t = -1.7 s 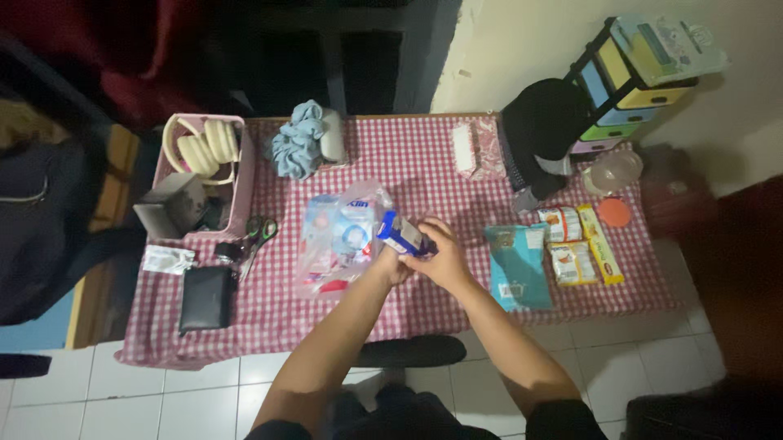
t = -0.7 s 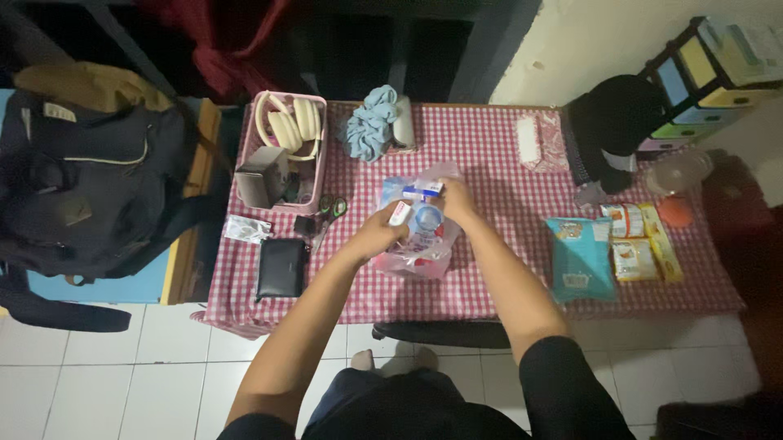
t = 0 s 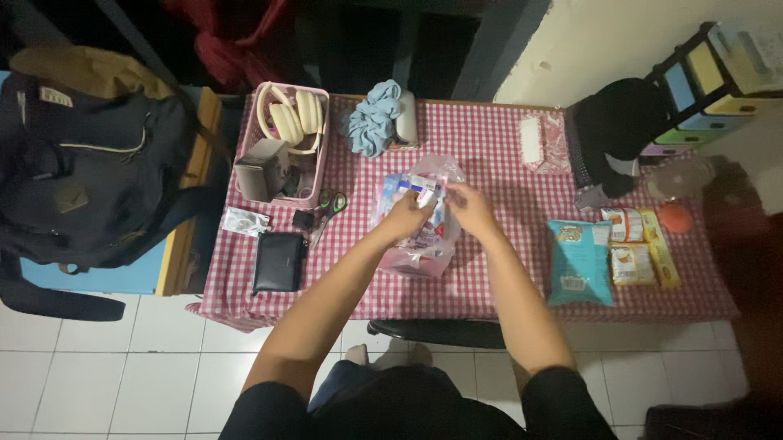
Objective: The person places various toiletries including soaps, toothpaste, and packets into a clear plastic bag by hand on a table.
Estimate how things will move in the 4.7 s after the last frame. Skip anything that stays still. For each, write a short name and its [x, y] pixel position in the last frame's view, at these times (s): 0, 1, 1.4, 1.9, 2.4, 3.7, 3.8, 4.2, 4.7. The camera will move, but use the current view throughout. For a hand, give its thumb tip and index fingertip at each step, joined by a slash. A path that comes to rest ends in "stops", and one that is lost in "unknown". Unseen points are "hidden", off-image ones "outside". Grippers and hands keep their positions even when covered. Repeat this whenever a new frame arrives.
clear plastic bag: [418, 222] [427, 222] [427, 220] [422, 221] [419, 220] [448, 221] [448, 225] [437, 217] [449, 223]
blue and white soap box: [410, 187] [410, 187] [410, 187] [410, 187] [410, 187] [470, 206] [471, 209] [464, 200] [464, 200]
blue and white soap box: [426, 197] [431, 208] [429, 206] [425, 212] [425, 212] [450, 216] stops
teal snack bag: [579, 262] [579, 262] [579, 262] [579, 262] [579, 262] [579, 262] [579, 262] [579, 262] [582, 281]
left hand: [432, 207]/[427, 193] [425, 219]/[428, 191] [415, 204]/[424, 185] [429, 252]/[429, 243] [445, 273]/[413, 280] [400, 221]/[382, 219] [397, 224]/[392, 226] [380, 227]/[390, 225] [416, 240]/[411, 233]
right hand: [446, 202]/[447, 190] [441, 267]/[445, 264] [441, 280]/[438, 277] [443, 205]/[438, 189] [446, 159]/[440, 158] [513, 193]/[509, 188] [511, 203]/[513, 192] [537, 264]/[548, 249] [574, 303]/[606, 288]

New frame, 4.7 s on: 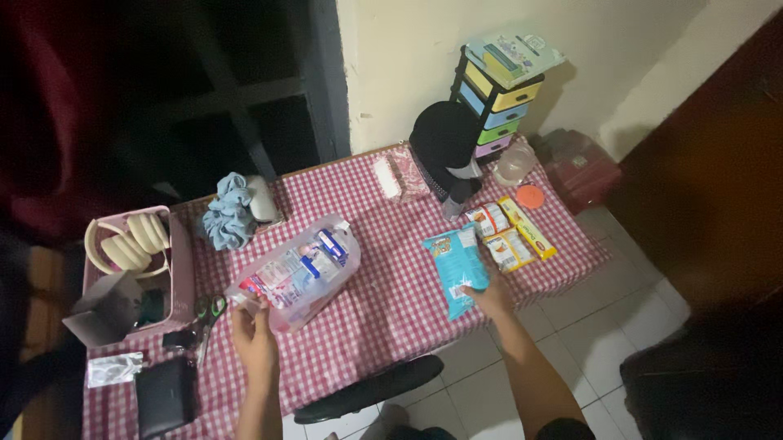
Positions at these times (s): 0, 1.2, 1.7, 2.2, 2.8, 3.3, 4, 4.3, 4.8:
clear plastic bag: [297, 273] [307, 253] [288, 272] [294, 262] [284, 267] [302, 267] [372, 246] [385, 247] [384, 247]
teal snack bag: [459, 268] [314, 303] [299, 282] [287, 253] [277, 262] [296, 268] [369, 242] [375, 245] [375, 245]
left hand: [262, 304]/[258, 299] [231, 297]/[265, 285] [251, 297]/[240, 275] [262, 285]/[256, 266] [241, 274]/[250, 266] [256, 257]/[264, 254] [320, 228]/[323, 222] [335, 237]/[332, 228] [336, 247]/[334, 238]
right hand: [462, 290]/[485, 264] [361, 280]/[356, 275] [323, 270]/[321, 249] [277, 277]/[311, 249] [294, 263]/[308, 248] [351, 192]/[346, 202] [413, 169]/[403, 177] [459, 183]/[456, 178] [500, 257]/[514, 238]

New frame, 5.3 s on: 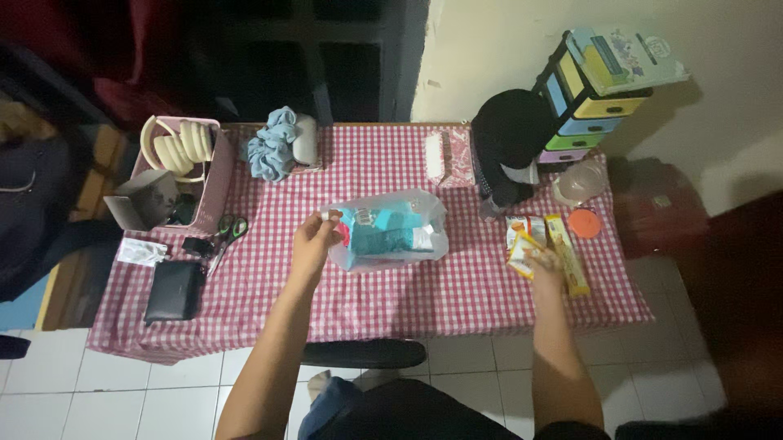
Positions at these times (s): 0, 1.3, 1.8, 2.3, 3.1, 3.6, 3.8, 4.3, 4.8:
clear plastic bag: [388, 230] [373, 225] [372, 222] [381, 223] [390, 222] stops
yellow and white packet: [526, 254] hidden [343, 222] stops
long yellow snack pack: [566, 254] [566, 254] [566, 254] [566, 254] [565, 249] [563, 260] [558, 253] [498, 205] [385, 242]
left hand: [334, 218]/[338, 214] [321, 206]/[338, 206] [321, 210]/[327, 206] [387, 271]/[392, 236] [396, 265]/[411, 220] [398, 259]/[411, 217] [397, 258]/[410, 219] [378, 260]/[380, 258] [372, 266]/[374, 263]
right hand: [525, 250]/[542, 240] [349, 224]/[353, 220] [370, 237]/[378, 217] [457, 251]/[461, 242] [559, 276]/[575, 266] [549, 263]/[553, 265] [541, 262]/[542, 259] [454, 216]/[452, 203] [414, 253]/[413, 252]

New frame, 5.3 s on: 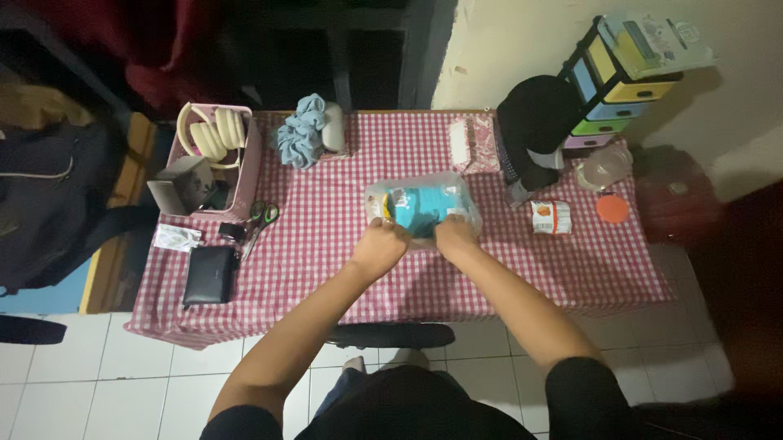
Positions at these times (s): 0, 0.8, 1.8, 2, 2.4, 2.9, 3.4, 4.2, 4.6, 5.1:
clear plastic bag: [423, 209] [423, 207] [423, 207] [423, 207] [415, 211] [402, 206] [393, 201] [329, 201] [329, 210] [325, 202]
teal snack bag: [423, 207] [423, 207] [423, 207] [423, 207] [423, 207] [423, 207] [408, 194] [341, 196] stops
yellow and white packet: [383, 207] [383, 207] [383, 207] [383, 207] [383, 207] [383, 207] [346, 182] [275, 189] [280, 194] [280, 194]
long yellow snack pack: [402, 234] [382, 242] [382, 242] [382, 242] [382, 242] [382, 242] [381, 223] [297, 224] [330, 228] [330, 228]
red and white packet: [551, 218] [552, 217] [542, 243] [532, 221] [432, 212] [388, 197] [367, 185] [289, 191] [297, 188] [307, 173]
left hand: [399, 242]/[398, 243] [426, 228]/[436, 209] [429, 234]/[436, 207] [438, 242]/[433, 207] [391, 189]/[393, 177] [360, 168]/[366, 156] [318, 125]/[330, 123] [263, 155]/[269, 148] [321, 202]/[315, 189] [329, 182]/[323, 187]
right hand: [445, 231]/[448, 225] [555, 215]/[556, 216] [551, 240]/[545, 241] [546, 225]/[537, 215] [433, 213]/[434, 202] [384, 204]/[411, 179] [447, 188]/[458, 178] [366, 180]/[377, 176] [362, 202]/[371, 194] [347, 220]/[359, 190]

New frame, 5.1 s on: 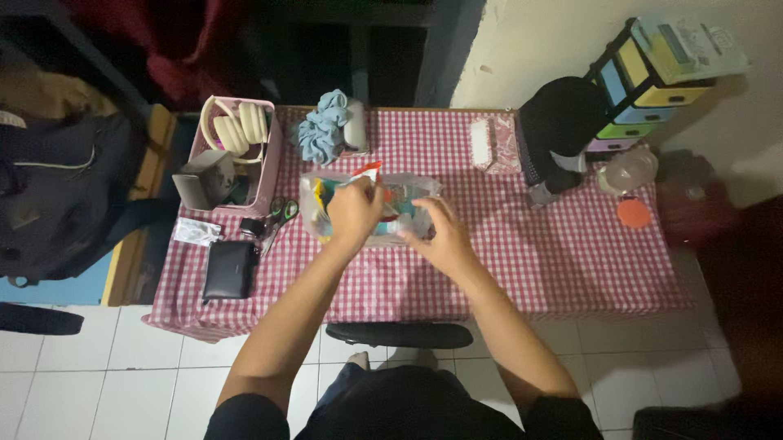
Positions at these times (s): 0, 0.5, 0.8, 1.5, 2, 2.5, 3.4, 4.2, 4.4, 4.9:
yellow and white packet: [319, 196] [319, 196] [319, 196] [319, 196] [319, 196] [330, 196] [438, 206] [482, 233] [494, 238] [544, 252]
red and white packet: [366, 183] [485, 232] [504, 253] [589, 240] [587, 234] [593, 239] stops
left hand: [380, 191]/[372, 196] [498, 215]/[488, 197] [518, 216]/[515, 214] [428, 216]/[421, 213] [393, 213]/[386, 209] [362, 221]/[342, 209] [455, 267]/[451, 235] [508, 211]/[505, 208] [514, 214]/[510, 209] [424, 231]/[419, 219]
right hand: [402, 232]/[417, 202] [488, 249]/[494, 231] [519, 260]/[519, 262] [603, 248]/[617, 240] [562, 243]/[578, 225] [478, 265]/[486, 241] [458, 230]/[450, 214] [489, 261]/[475, 265] [510, 261]/[494, 260] [559, 264]/[555, 265]

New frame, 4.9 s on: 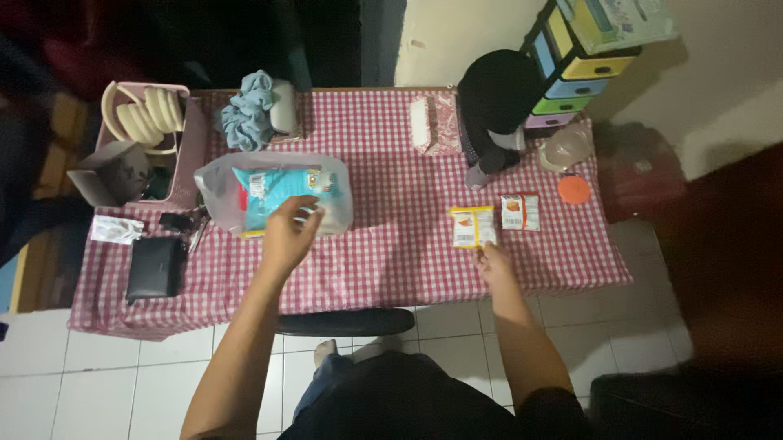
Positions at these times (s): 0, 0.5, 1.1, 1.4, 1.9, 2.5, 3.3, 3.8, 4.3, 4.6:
teal snack bag: [284, 193] [284, 193] [299, 192] [298, 194] [279, 180] [311, 178] [425, 215] [532, 254] [524, 243] [519, 239]
yellow and white packet: [473, 226] [478, 208] stops
left hand: [319, 212]/[315, 200] [275, 211]/[268, 204] [288, 209]/[253, 197] [287, 211]/[267, 215] [273, 200]/[254, 193] [322, 262]/[291, 252] [420, 246]/[403, 217] [410, 247]/[399, 223] [384, 240]/[377, 222] [329, 218]/[325, 207]
right hand: [485, 237]/[482, 238] [475, 230]/[476, 232] [380, 266]/[376, 266] [362, 268]/[359, 268] [324, 253]/[319, 262] [349, 202]/[316, 207] [444, 247]/[452, 223] [516, 256]/[519, 253] [490, 248]/[473, 269] [441, 251]/[436, 266]

